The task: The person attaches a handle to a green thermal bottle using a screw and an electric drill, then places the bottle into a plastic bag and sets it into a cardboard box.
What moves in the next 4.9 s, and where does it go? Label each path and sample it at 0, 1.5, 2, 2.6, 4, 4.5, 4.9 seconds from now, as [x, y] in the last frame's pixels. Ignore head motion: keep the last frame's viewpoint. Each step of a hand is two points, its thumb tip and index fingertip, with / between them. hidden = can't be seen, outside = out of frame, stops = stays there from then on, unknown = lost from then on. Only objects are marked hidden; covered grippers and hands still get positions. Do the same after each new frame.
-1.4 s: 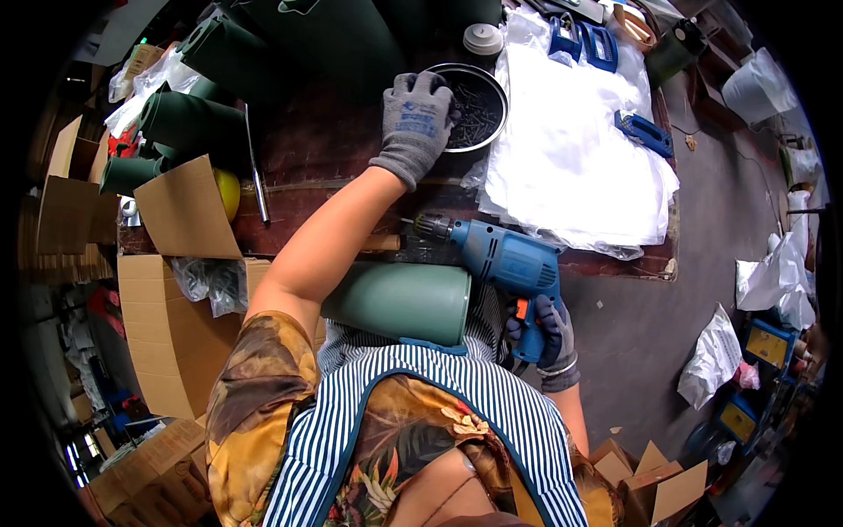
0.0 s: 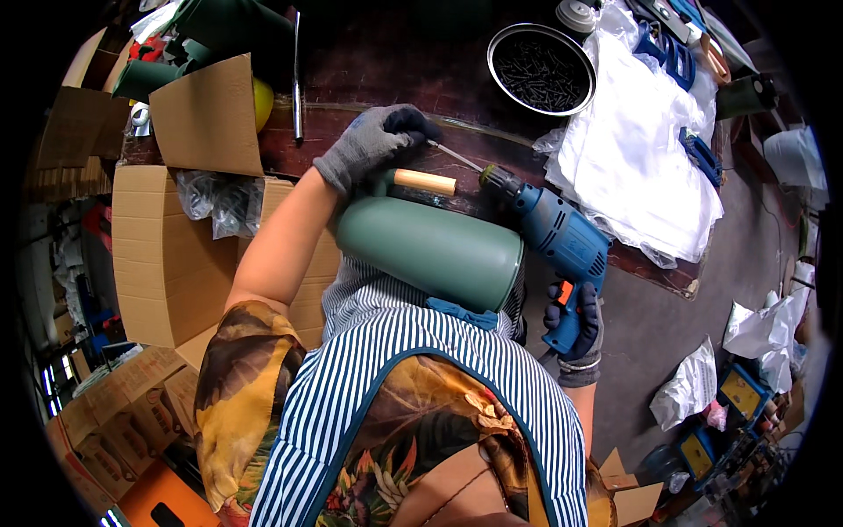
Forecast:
blue electric drill: [560, 235] [572, 223] [572, 222] [568, 216] [533, 165] stops
green thermal bottle with wooden handle: [432, 250] [424, 252] [426, 245] [425, 243] [420, 220] stops
left hand: [420, 143]/[434, 132] [403, 196]/[418, 171] [402, 198]/[417, 175] [402, 196]/[417, 176] [479, 255]/[485, 239] [637, 229]/[659, 200] [676, 162]/[662, 144]
right hand: [591, 287]/[565, 280] [631, 266]/[596, 274] [628, 260]/[595, 268] [625, 254]/[589, 260] [678, 184]/[680, 172] [699, 169]/[702, 167] [680, 157]/[690, 167]

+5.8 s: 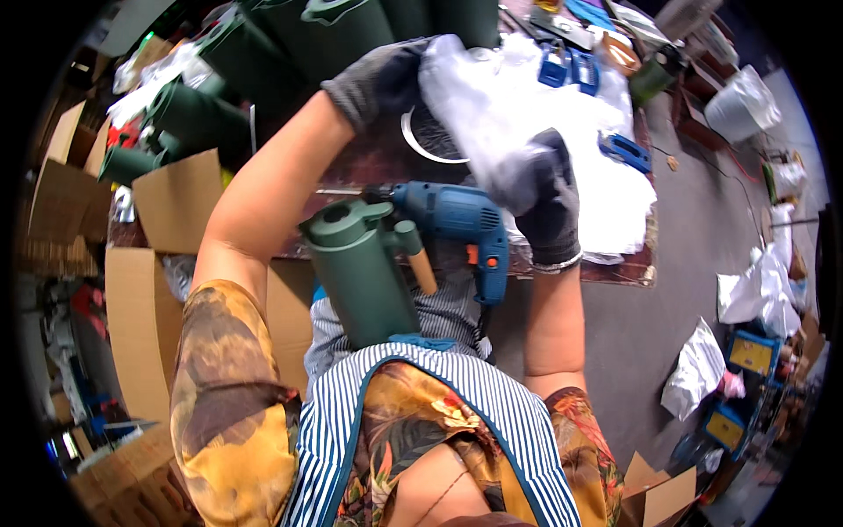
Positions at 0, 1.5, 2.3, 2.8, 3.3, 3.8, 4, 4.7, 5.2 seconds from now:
blue electric drill: [458, 212] [458, 212] [458, 212] [453, 210] [475, 241] [476, 250] [474, 249] [477, 248] [493, 261]
green thermal bottle with wooden handle: [362, 274] [284, 377] [245, 332] [234, 331] [222, 330] stops
green thermal bottle with wooden handle: [464, 20] [464, 20] [464, 20] [358, 67] [348, 303] [382, 303] stops
clear plastic bag: [477, 119] [277, 370] [245, 332] [234, 331] [222, 330] stops
left hand: [429, 54]/[451, 58] [279, 373]/[264, 325] [243, 317]/[238, 307] [354, 28]/outside [258, 290]/[257, 249] [322, 226]/[316, 179] [425, 131]/[432, 106] [433, 131]/[443, 114] [343, 178]/[356, 165]
right hand: [538, 146]/[526, 143] [416, 377]/[406, 357] [410, 355]/[401, 328] [474, 267]/[500, 229] [486, 297]/[535, 256] [483, 308]/[528, 267] [484, 311]/[529, 267] [486, 306]/[532, 264] [503, 321]/[539, 285]

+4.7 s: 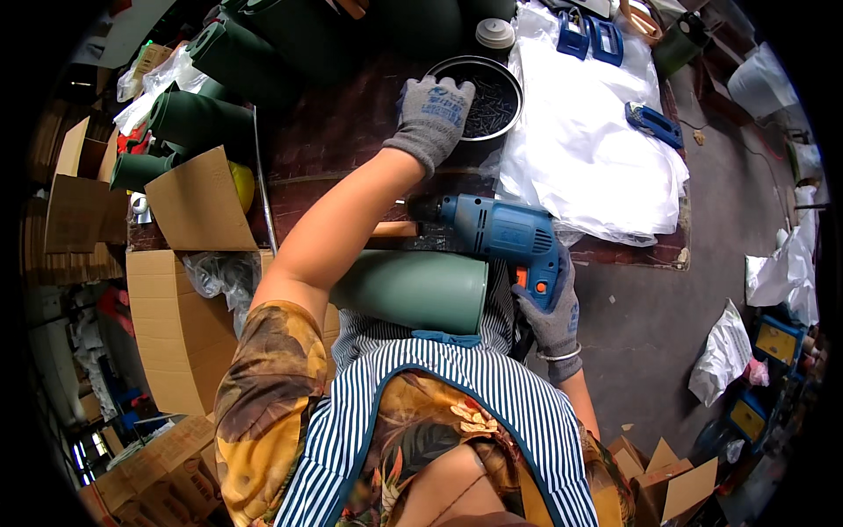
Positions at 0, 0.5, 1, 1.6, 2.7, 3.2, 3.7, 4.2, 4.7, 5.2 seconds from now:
blue electric drill: [504, 229] [517, 245] [516, 241] [510, 245] [527, 244] [505, 218] [511, 220] [501, 213] [515, 231] [471, 231]
green thermal bottle with wooden handle: [408, 290] [408, 290] [408, 290] [408, 290] [399, 294] [396, 291] [396, 293] [397, 294] [393, 312] [391, 265]
left hand: [451, 107]/[460, 89] [359, 161]/[372, 148] [368, 202]/[379, 193] [368, 201]/[380, 185] [369, 242]/[382, 215] [365, 248]/[377, 226] [365, 246]/[376, 225] [364, 245]/[376, 224] [348, 280]/[346, 248] [449, 298]/[448, 289]
right hand: [515, 291]/[563, 245] [533, 306]/[570, 267] [543, 307]/[574, 268] [563, 289]/[561, 270] [609, 272]/[582, 286] [589, 252]/[571, 272] [595, 250]/[565, 270] [583, 248]/[557, 264] [574, 274]/[553, 272] [592, 215]/[579, 186]

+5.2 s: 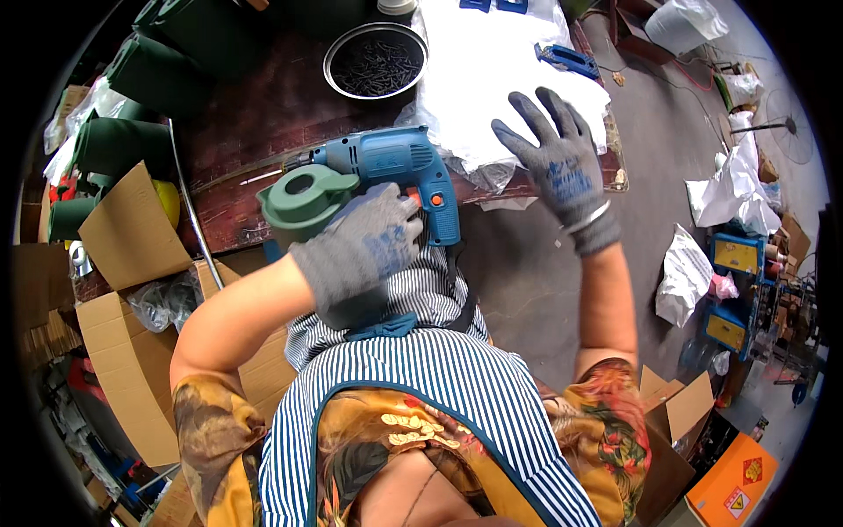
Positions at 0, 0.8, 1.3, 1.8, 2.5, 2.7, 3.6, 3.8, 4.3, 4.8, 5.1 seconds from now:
green thermal bottle with wooden handle: [327, 244] [304, 271] stops
clear plastic bag: [494, 79] [484, 63] [313, 111] [345, 158] [263, 199] [275, 185] [272, 193] [266, 194] [199, 218] [191, 257] [208, 258]
left hand: [391, 261]/[389, 253] [425, 16]/[416, 20] [258, 190]/[260, 179] [289, 233]/[293, 211] [252, 242]/[242, 231] [267, 257]/[260, 236] [268, 265]/[262, 246] [249, 246]/[239, 222] [267, 238]/[268, 205] [272, 244]/[271, 215] [280, 247]/[282, 217]
right hand: [519, 151]/[501, 126] [563, 59]/[564, 58] [405, 165]/[397, 146] [452, 233]/[439, 217] [348, 231]/[340, 212] [364, 224]/[357, 207] [353, 241]/[339, 228] [335, 263]/[320, 249] [268, 238]/[254, 177] [188, 262]/[175, 229] [308, 141]/[291, 125]

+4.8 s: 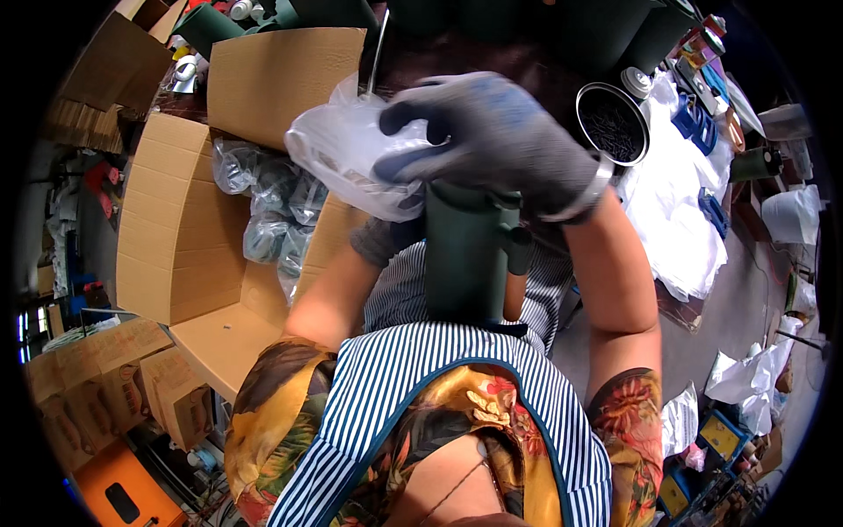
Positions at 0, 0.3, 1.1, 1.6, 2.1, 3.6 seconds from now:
clear plastic bag: [356, 152] [357, 163] [399, 155] [478, 173] [482, 231] [292, 264]
left hand: [435, 197]/[447, 171] [447, 205]/[461, 180] [457, 200]/[468, 177] [468, 208]/[472, 191] [418, 259]/[420, 231] [270, 143]/[262, 113]
right hand: [403, 160]/[403, 117] [564, 150]/[557, 125] [436, 221]/[414, 198] [560, 293]/[568, 269] [509, 350]/[504, 342] [548, 295]/[581, 270]

